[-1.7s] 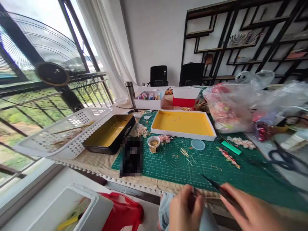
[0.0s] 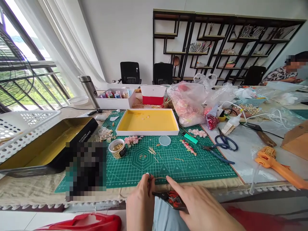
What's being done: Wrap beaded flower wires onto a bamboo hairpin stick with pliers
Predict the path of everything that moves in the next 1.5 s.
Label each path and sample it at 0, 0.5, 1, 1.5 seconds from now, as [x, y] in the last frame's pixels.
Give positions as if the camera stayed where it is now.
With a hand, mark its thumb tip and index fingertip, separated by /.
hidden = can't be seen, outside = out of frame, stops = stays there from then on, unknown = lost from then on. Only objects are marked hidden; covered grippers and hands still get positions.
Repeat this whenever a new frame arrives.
red and black pliers: [172, 200] [173, 211] [175, 205] [175, 219]
right hand: [187, 211]/[169, 178] [186, 221]/[170, 180] [188, 217]/[177, 173] [179, 229]/[173, 186]

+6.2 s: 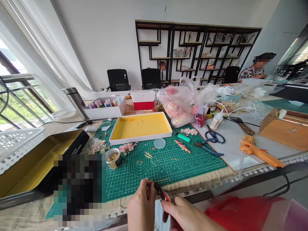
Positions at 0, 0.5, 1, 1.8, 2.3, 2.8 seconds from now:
red and black pliers: [165, 197] [172, 185] [167, 162] [168, 178] [165, 173] [166, 172]
left hand: [150, 184]/[152, 188] [149, 185]/[151, 188] [152, 188]/[155, 186] [159, 190]/[160, 198] [152, 185]/[153, 191] [150, 180]/[151, 188]
right hand: [165, 199]/[165, 222] [169, 189]/[173, 200] [178, 161]/[174, 164] [172, 182]/[174, 184] [173, 176]/[173, 178] [170, 175]/[172, 177]

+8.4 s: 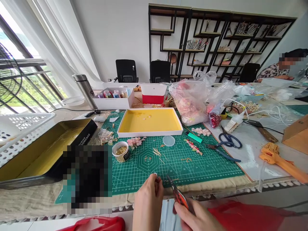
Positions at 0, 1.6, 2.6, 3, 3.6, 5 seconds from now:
red and black pliers: [180, 198] [195, 184] [178, 173] [185, 195] [190, 195] [187, 207]
thin gold wire: [160, 178] [183, 196] [168, 179] stops
left hand: [157, 181]/[158, 188] [177, 202]/[174, 210] [159, 180]/[161, 184] [159, 182]/[161, 185] [159, 182]/[161, 186] [160, 182]/[162, 188]
right hand: [177, 204]/[175, 212] [192, 185]/[198, 195] [188, 178]/[181, 175] [197, 201]/[177, 177] [195, 203]/[180, 172] [196, 220]/[180, 178]

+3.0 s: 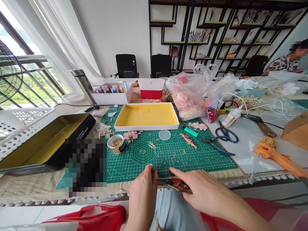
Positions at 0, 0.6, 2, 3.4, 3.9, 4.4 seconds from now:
red and black pliers: [176, 185] [181, 185] [178, 196] [168, 192] [170, 198] hidden
right hand: [188, 191]/[170, 168] [185, 193]/[173, 164] [186, 208]/[173, 169] [168, 187]/[162, 208] [166, 191]/[163, 206] unknown

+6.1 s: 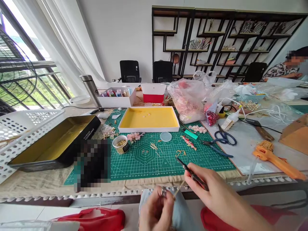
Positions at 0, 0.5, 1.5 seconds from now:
red and black pliers: [194, 176] [165, 169] [188, 177]
thin gold wire: [178, 190] [171, 182] [161, 172]
left hand: [171, 189]/[166, 202] [154, 174]/[156, 175] [154, 172]/[156, 175]
right hand: [185, 176]/[190, 185] [180, 170]/[173, 170] [182, 178]/[183, 188]

